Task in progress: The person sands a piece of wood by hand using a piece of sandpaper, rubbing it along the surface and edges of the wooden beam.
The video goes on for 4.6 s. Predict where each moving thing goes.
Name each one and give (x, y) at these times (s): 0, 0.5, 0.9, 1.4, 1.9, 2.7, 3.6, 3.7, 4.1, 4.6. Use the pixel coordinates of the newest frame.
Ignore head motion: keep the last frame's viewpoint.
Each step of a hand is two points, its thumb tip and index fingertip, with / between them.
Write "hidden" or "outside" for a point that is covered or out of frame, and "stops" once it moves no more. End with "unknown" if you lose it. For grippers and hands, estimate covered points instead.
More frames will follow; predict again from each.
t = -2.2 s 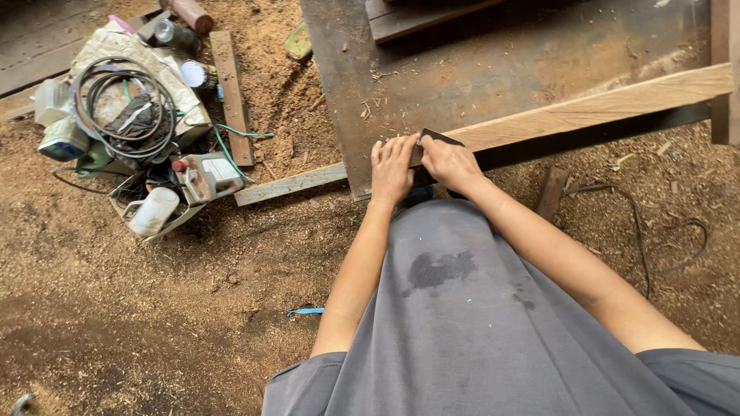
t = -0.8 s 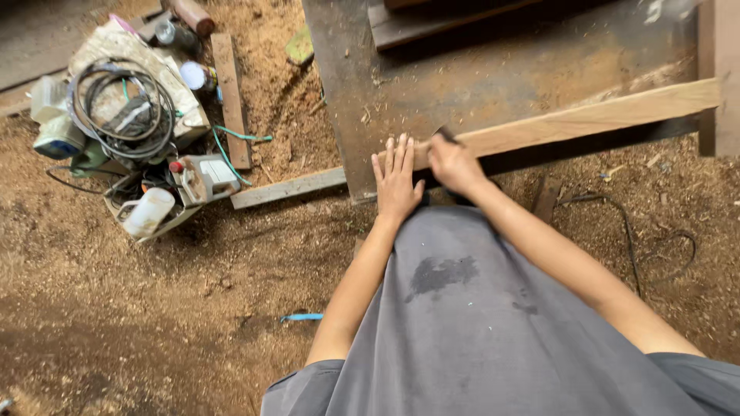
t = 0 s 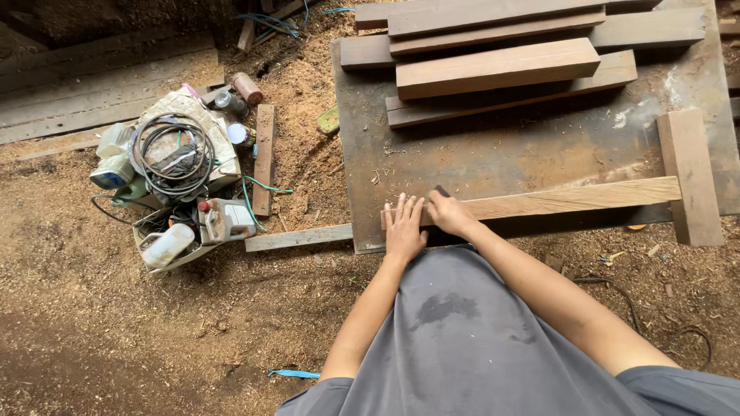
dark piece of sandpaper: (442, 194) (432, 203) (460, 196) (475, 197) (504, 200) (567, 195) (536, 207) (565, 201) (568, 201) (580, 197)
left hand: (423, 234)/(420, 199) (421, 229)/(419, 203) (423, 230)/(423, 205) (423, 231)/(422, 202) (446, 232)/(442, 194) (496, 233)/(494, 191) (502, 241)/(504, 198) (508, 235)/(506, 195) (534, 240)/(543, 191) (536, 231)/(542, 185)
right hand: (429, 204)/(432, 200) (424, 216)/(427, 210) (446, 202)/(449, 198) (458, 203)/(464, 201) (485, 200)/(490, 200) (550, 199)/(551, 199) (523, 216)/(524, 214) (549, 208)/(550, 209) (560, 218)/(561, 212) (578, 215)/(573, 210)

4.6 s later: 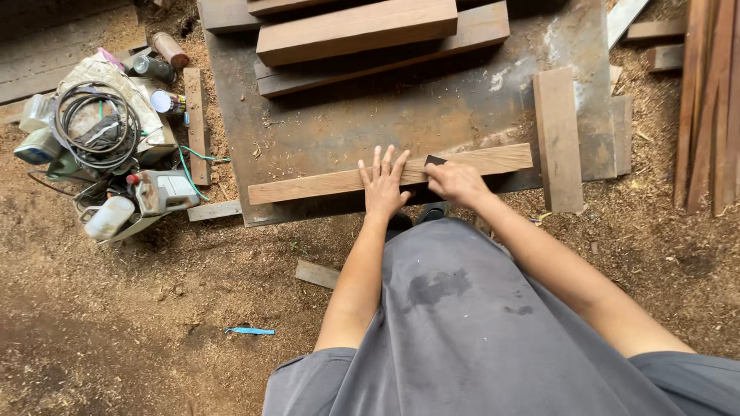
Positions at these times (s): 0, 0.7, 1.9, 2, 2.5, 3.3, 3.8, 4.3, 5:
dark piece of sandpaper: (435, 163) (495, 144) (491, 153) (489, 152) (459, 157) (479, 150) (444, 156) (425, 160) (476, 149)
left hand: (407, 198)/(405, 152) (402, 192)/(403, 147) (406, 196)/(402, 155) (403, 196)/(403, 154) (408, 192)/(403, 154) (399, 195)/(394, 153) (390, 199)/(391, 157) (395, 195)/(395, 153) (408, 201)/(414, 161)
right hand: (431, 181)/(431, 176) (482, 165)/(483, 162) (482, 176)/(481, 169) (475, 174)/(475, 168) (450, 176)/(451, 174) (474, 170)/(470, 173) (440, 175)/(440, 175) (423, 180)/(425, 175) (458, 165)/(459, 163)

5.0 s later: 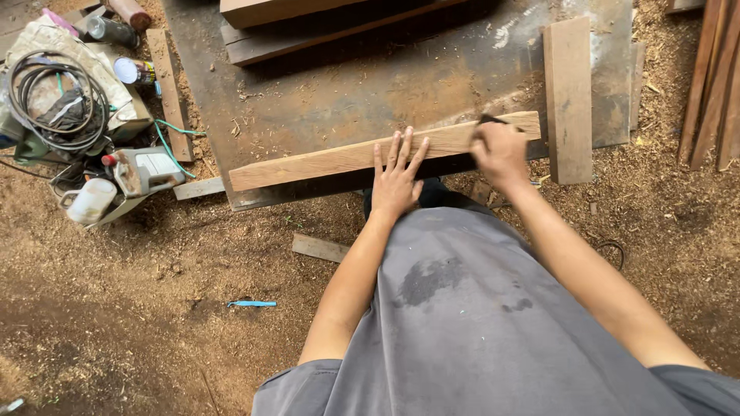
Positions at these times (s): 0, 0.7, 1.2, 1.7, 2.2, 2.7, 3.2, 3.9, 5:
dark piece of sandpaper: (491, 121) (503, 108) (498, 113) (419, 126) (368, 142) (371, 144) (370, 140) (380, 131) (332, 145)
left hand: (419, 181)/(425, 139) (423, 176)/(428, 131) (430, 178)/(425, 131) (391, 181)/(375, 137) (353, 193)/(337, 150) (356, 189)/(347, 145) (347, 192)/(326, 150) (329, 202)/(307, 161) (308, 190)/(275, 156)
right hand: (473, 140)/(473, 138) (493, 128)/(493, 125) (487, 133)/(486, 135) (410, 147)/(413, 140) (365, 162)/(366, 153) (368, 164)/(373, 158) (368, 161)/(372, 154) (377, 149)/(379, 144) (330, 165)/(330, 157)

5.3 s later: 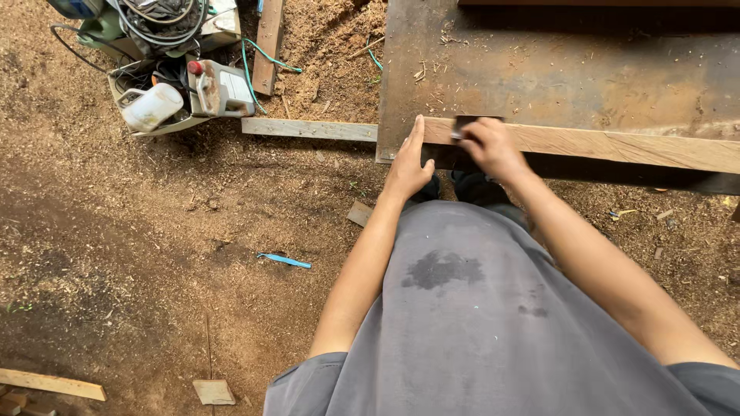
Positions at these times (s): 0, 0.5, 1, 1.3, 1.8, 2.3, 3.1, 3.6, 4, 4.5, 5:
dark piece of sandpaper: (468, 124) (469, 121) (480, 126) (469, 125) (522, 127) (526, 128) (496, 132) (498, 128) (493, 119) (500, 134) (530, 144)
left hand: (431, 161)/(417, 115) (414, 157)/(420, 116) (420, 153)/(429, 113) (424, 156)/(440, 116) (438, 170)/(453, 125) (435, 171)/(458, 128) (443, 175)/(463, 130) (443, 174)/(456, 126) (444, 173)/(459, 127) (442, 175)/(458, 127) (443, 174)/(465, 128)
right hand: (466, 142)/(468, 133) (458, 143)/(460, 134) (468, 146)/(468, 138) (457, 148)/(458, 137) (502, 142)/(504, 137) (510, 144)/(511, 138) (487, 147)/(488, 139) (489, 141)/(490, 136) (485, 137)/(488, 129) (488, 153)/(491, 146) (516, 163)/(517, 158)

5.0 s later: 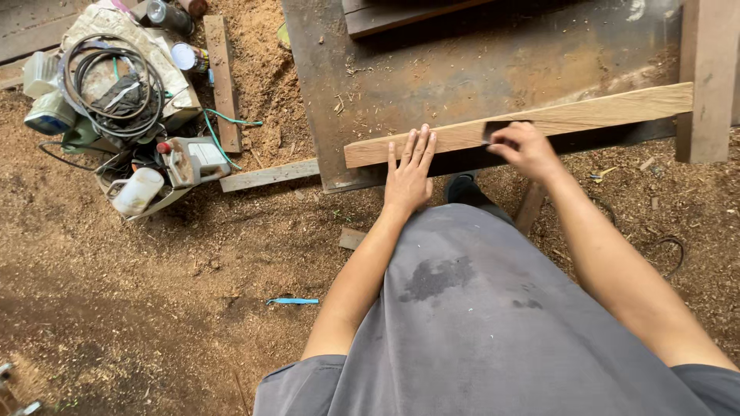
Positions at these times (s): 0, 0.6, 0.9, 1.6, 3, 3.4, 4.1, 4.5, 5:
dark piece of sandpaper: (499, 128) (504, 129) (465, 129) (544, 112) (559, 101) (541, 108) (550, 95) (607, 94) (585, 90)
left hand: (424, 179)/(431, 132) (432, 174)/(427, 128) (444, 167)/(425, 123) (457, 180)/(463, 128) (497, 164)/(488, 118) (498, 161)/(490, 117) (514, 162)/(514, 115) stops
right hand: (491, 150)/(492, 145) (494, 153)/(493, 143) (458, 149)/(457, 140) (523, 128)/(525, 129) (552, 118)/(554, 112) (536, 129)/(538, 121) (541, 115)/(546, 113) (594, 121)/(601, 112) (582, 113)/(592, 88)

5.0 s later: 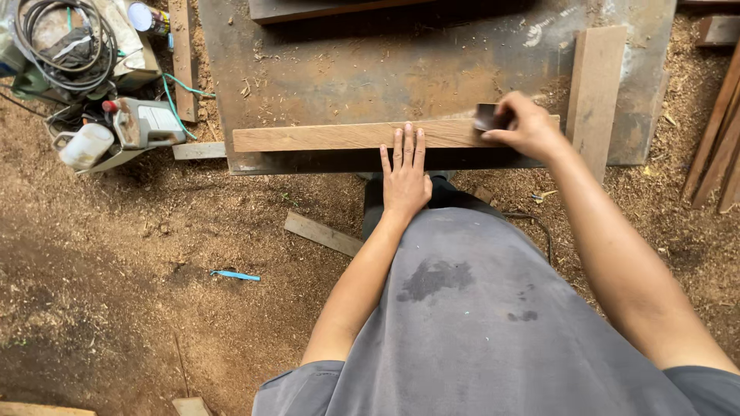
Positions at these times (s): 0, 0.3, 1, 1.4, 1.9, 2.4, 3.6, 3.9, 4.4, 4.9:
dark piece of sandpaper: (491, 118) (501, 116) (525, 117) (497, 123) (471, 136) (427, 141) (325, 144) (361, 151) (371, 149) (251, 139)
left hand: (425, 177)/(419, 129) (427, 175)/(423, 128) (426, 175)/(425, 128) (429, 175)/(437, 128) (431, 172)/(436, 126) (395, 176)/(386, 133) (299, 179)/(284, 133) (300, 181)/(286, 134) (300, 181)/(284, 132) (254, 171)/(220, 131)
right hand: (486, 140)/(500, 116) (495, 138)/(500, 102) (515, 143)/(517, 104) (488, 146)/(498, 104) (467, 155)/(470, 108) (426, 160)/(421, 115) (329, 163)/(314, 124) (360, 166)/(350, 127) (372, 165)/(362, 127) (261, 159)/(232, 124)

